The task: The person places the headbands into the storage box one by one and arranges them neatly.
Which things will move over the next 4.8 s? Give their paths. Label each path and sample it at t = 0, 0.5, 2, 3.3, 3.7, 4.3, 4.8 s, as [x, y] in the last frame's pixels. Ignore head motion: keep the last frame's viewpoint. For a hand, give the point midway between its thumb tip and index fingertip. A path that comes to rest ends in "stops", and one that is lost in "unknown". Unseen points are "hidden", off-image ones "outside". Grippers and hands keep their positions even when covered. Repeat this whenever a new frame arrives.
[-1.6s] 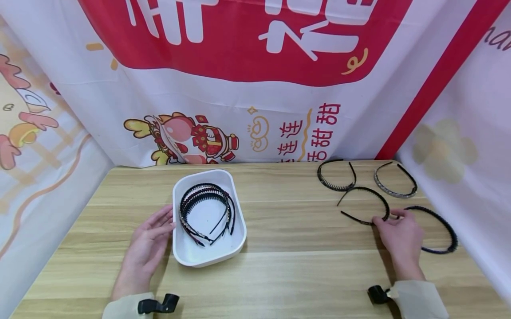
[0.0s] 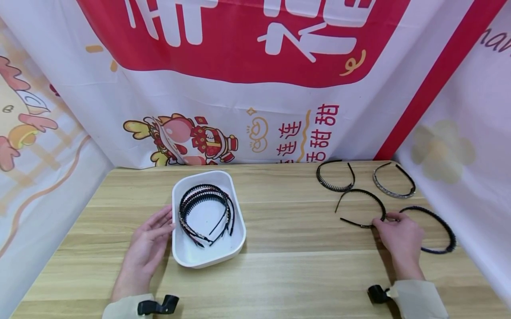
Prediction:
thin black headband: [361, 208] [363, 207] [359, 200] [340, 196] [322, 193] [294, 190] [267, 192]
right hand: [378, 217] [380, 217] [373, 210] [354, 202] [335, 198] [308, 195] [281, 193]

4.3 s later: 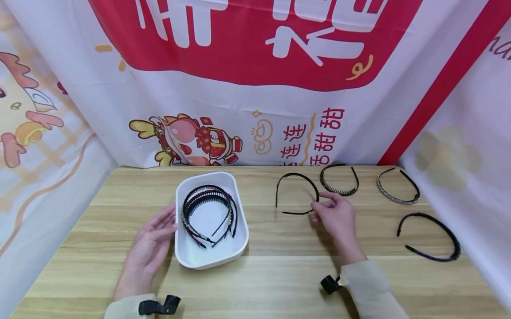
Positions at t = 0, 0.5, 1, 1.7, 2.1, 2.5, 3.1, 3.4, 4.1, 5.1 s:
thin black headband: [298, 193] [270, 194] [234, 194] [209, 206] [207, 208] stops
right hand: [311, 198] [285, 196] [251, 188] [220, 184] [218, 186] [214, 187] [215, 187] [215, 187] [213, 187] [234, 183]

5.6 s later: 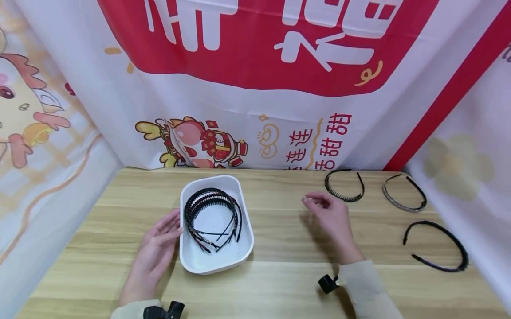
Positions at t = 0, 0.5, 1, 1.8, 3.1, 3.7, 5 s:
thick black headband: [436, 245] [436, 245] [436, 245] [436, 245] [434, 243] [429, 241] [418, 237]
right hand: [301, 197] [340, 204] [380, 218] [435, 237] [450, 266] [448, 264] [437, 253]

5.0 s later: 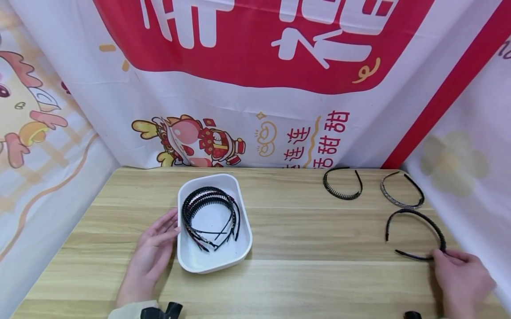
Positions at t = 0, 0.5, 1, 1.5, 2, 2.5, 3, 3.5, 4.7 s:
thick black headband: [416, 234] [407, 230] [390, 221] [364, 213] [349, 208] [332, 202] [305, 199] [271, 196] [212, 206]
right hand: [434, 250] [425, 244] [407, 233] [382, 220] [367, 214] [349, 205] [322, 197] [289, 191] [232, 198]

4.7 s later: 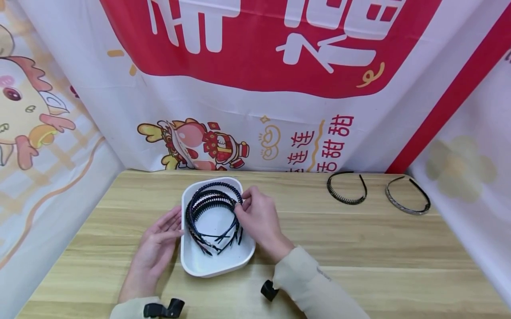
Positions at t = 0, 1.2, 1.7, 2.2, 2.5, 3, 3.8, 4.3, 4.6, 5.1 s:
rhinestone toothed headband: [408, 196] [408, 196] [408, 196] [408, 196] [408, 196] [408, 196] [408, 196] [397, 192] [385, 196] [375, 208]
right hand: [236, 201] [230, 202] [229, 202] [233, 200] [251, 199] [300, 201] [376, 197] [378, 201] [376, 207] [384, 219]

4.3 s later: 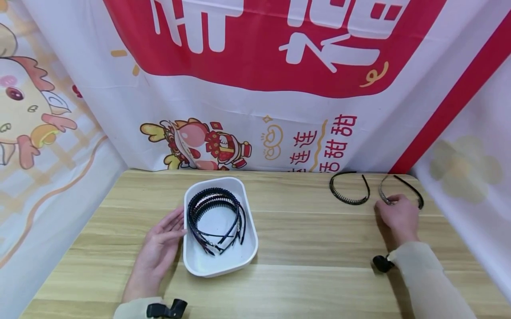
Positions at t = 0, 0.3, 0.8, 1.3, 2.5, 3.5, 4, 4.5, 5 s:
rhinestone toothed headband: [401, 192] [389, 197] [379, 208] [374, 214] [368, 214] [292, 197] [260, 196] [232, 205] [217, 210]
right hand: [381, 202] [379, 208] [387, 219] [387, 220] [382, 218] [307, 190] [274, 186] [244, 189] [228, 191]

